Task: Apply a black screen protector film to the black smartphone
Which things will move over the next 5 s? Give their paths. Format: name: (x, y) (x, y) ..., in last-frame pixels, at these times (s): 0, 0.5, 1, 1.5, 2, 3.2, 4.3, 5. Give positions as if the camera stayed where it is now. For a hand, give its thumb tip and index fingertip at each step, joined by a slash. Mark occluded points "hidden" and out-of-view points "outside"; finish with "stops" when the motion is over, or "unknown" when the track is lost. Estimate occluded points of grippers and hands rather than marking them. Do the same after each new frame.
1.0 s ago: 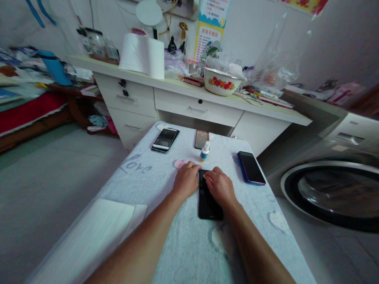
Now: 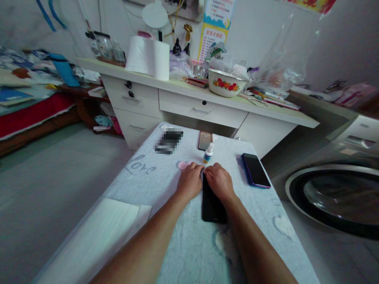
right hand: (207, 171)/(205, 174) (220, 172)/(218, 175) (214, 172)/(213, 175) (206, 172)/(204, 174) (207, 181)/(205, 184) (215, 173)/(214, 175) (208, 171)/(207, 173) (208, 182)/(206, 185)

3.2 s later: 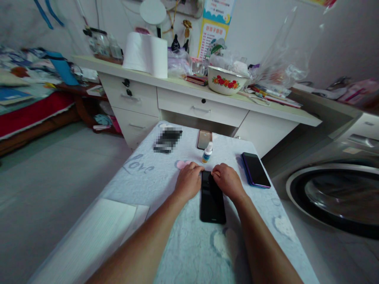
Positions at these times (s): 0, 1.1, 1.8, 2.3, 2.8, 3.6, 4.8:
right hand: (214, 172)/(213, 175) (207, 170)/(206, 173) (206, 182)/(205, 185) (211, 175)/(210, 177) (219, 173)/(218, 175) (209, 171)/(208, 174) (207, 180)/(206, 184)

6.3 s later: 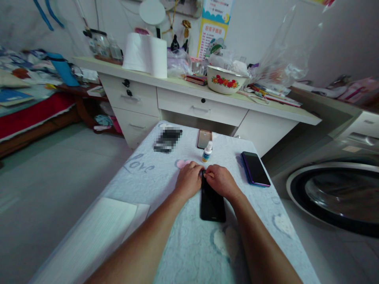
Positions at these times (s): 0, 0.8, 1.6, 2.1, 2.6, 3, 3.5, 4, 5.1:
right hand: (207, 174)/(206, 176) (215, 172)/(214, 174) (206, 177)/(204, 179) (207, 175)/(206, 176) (217, 172)/(216, 174) (219, 176)/(217, 178) (210, 178)/(207, 181) (205, 183)/(203, 187) (221, 178)/(220, 181)

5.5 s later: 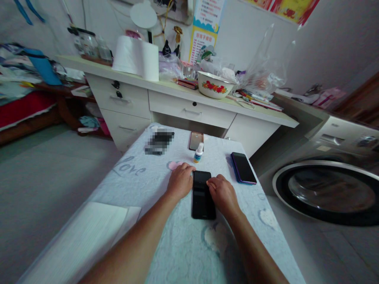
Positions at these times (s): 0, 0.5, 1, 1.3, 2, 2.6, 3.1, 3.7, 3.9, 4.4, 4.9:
right hand: (210, 182)/(208, 186) (198, 189)/(196, 195) (202, 181)/(200, 184) (209, 179)/(207, 181) (211, 184)/(209, 188) (199, 190)/(197, 196) (201, 186)/(200, 190) (212, 182)/(210, 184) (213, 183)/(211, 186) (207, 188)/(205, 192) (199, 193)/(198, 199)

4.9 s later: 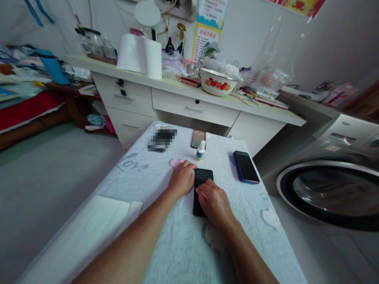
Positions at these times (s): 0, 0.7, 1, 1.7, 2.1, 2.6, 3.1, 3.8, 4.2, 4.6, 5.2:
right hand: (200, 190)/(199, 196) (202, 189)/(200, 193) (208, 184)/(206, 187) (214, 182)/(212, 186) (206, 188)/(205, 193) (200, 193)/(199, 199) (202, 191)/(201, 196) (213, 185)/(211, 187) (215, 184)/(213, 187) (212, 187)/(210, 189) (204, 191)/(202, 194)

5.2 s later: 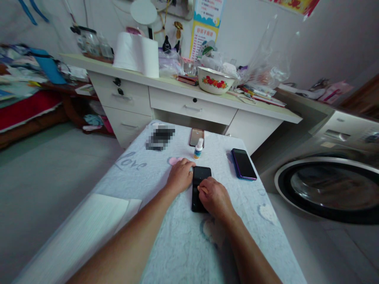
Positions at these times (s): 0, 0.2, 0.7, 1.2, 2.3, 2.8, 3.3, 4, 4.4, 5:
left hand: (190, 172)/(196, 166) (190, 172)/(196, 166) (190, 172)/(196, 166) (190, 172)/(196, 166) (190, 172)/(196, 166) (190, 172)/(196, 166) (190, 172)/(196, 167) (190, 172)/(196, 166) (190, 172)/(194, 168) (192, 176)/(193, 181)
right hand: (201, 188)/(200, 191) (200, 188)/(198, 191) (198, 189)/(197, 192) (199, 189)/(198, 191) (202, 188)/(200, 190) (202, 188)/(200, 190) (203, 187)/(201, 189) (211, 181)/(210, 183) (215, 180)/(213, 182) (215, 180)/(213, 184)

